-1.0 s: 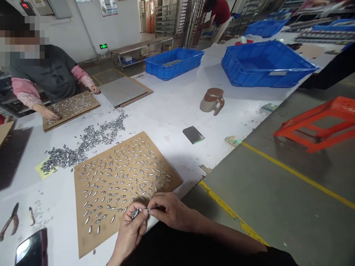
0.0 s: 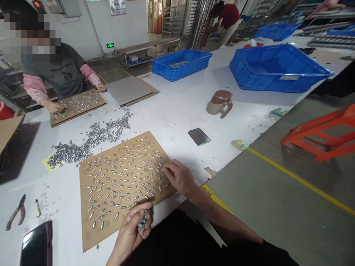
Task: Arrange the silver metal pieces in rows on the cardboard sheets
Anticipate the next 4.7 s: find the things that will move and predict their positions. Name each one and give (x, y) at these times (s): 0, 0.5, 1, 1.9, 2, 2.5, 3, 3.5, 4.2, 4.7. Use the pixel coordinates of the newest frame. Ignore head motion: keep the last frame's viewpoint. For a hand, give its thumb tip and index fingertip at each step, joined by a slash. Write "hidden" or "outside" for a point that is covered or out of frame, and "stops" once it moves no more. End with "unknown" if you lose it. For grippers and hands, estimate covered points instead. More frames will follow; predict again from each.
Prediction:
handful of silver metal pieces: (142, 221) (141, 213) (139, 222) (140, 221) (139, 222) (139, 222) (138, 222) (136, 216) (133, 218) (135, 221)
left hand: (144, 209)/(150, 205) (150, 207)/(148, 214) (142, 209)/(142, 208) (141, 209)/(142, 213) (140, 209)/(142, 211) (142, 211)/(144, 209) (141, 211)/(142, 208) (145, 210)/(142, 216) (141, 210)/(139, 215) (141, 209)/(139, 213)
right hand: (163, 170)/(161, 172) (152, 212)/(152, 212) (156, 168)/(154, 169) (152, 168)/(152, 170) (154, 166)/(154, 167) (153, 167)/(154, 169) (152, 170)/(153, 173) (146, 214)/(148, 216) (155, 168)/(155, 170) (153, 175)/(151, 174)

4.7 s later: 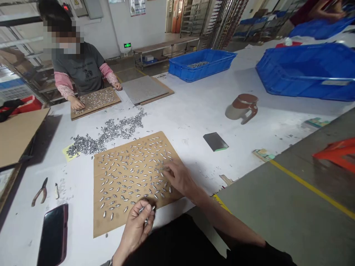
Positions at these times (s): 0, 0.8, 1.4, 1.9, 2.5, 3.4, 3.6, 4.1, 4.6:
handful of silver metal pieces: (144, 216) (140, 214) (140, 209) (141, 217) (141, 211) (139, 214) (138, 216) (139, 216) (138, 213)
left hand: (151, 205)/(148, 209) (142, 203)/(142, 200) (145, 200)/(142, 206) (140, 200)/(145, 201) (146, 203)/(147, 200) (144, 202)/(143, 206) (142, 202)/(144, 205) (143, 201)/(145, 201) (143, 201)/(143, 202)
right hand: (164, 174)/(161, 172) (154, 161)/(154, 164) (149, 208)/(149, 209) (150, 169)/(150, 174) (148, 203)/(146, 203) (152, 164)/(150, 168) (150, 157)/(149, 160) (150, 164)/(150, 167) (147, 164)/(148, 166)

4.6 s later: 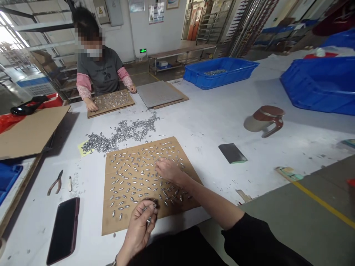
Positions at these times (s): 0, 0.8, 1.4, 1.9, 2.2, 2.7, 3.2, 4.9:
handful of silver metal pieces: (148, 216) (156, 208) (155, 217) (158, 215) (157, 209) (158, 215) (154, 215) (156, 202)
left hand: (154, 205)/(153, 206) (162, 202)/(161, 201) (160, 207)/(158, 204) (163, 206)/(160, 202) (166, 207)/(160, 210) (161, 203)/(160, 201) (159, 203)/(157, 202) (157, 192)/(157, 201)
right hand: (158, 167)/(158, 170) (167, 200)/(166, 204) (171, 158)/(171, 162) (172, 193)/(173, 196) (168, 205)/(167, 208) (182, 152)/(178, 155) (175, 151)/(173, 153) (176, 145)/(175, 147)

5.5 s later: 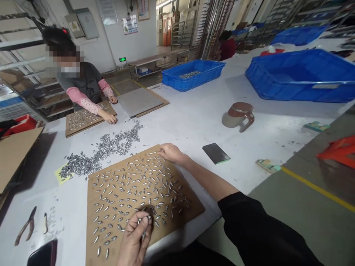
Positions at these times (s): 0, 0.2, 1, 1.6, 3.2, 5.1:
handful of silver metal pieces: (143, 225) (142, 228) (146, 244) (146, 241) (132, 246) (134, 234)
left hand: (146, 220)/(145, 217) (147, 220)/(144, 219) (150, 229)/(150, 223) (153, 232)/(149, 227) (134, 229)/(139, 222) (135, 215)/(139, 214)
right hand: (161, 153)/(160, 155) (155, 193)/(156, 195) (171, 165)/(167, 165) (165, 201)/(164, 203) (146, 162)/(147, 163) (146, 155)/(144, 157)

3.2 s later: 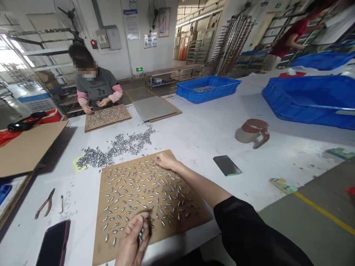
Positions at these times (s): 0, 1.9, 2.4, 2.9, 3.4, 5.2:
handful of silver metal pieces: (140, 233) (142, 223) (142, 224) (144, 223) (150, 232) (151, 243)
left hand: (144, 218)/(147, 215) (145, 207)/(147, 207) (144, 209)/(146, 209) (140, 202)/(143, 201) (148, 205)/(154, 205) (149, 211)/(155, 211)
right hand: (156, 162)/(157, 164) (157, 156)/(155, 158) (152, 161)/(154, 163) (146, 207)/(149, 206) (152, 222)/(155, 225) (149, 235)/(153, 238)

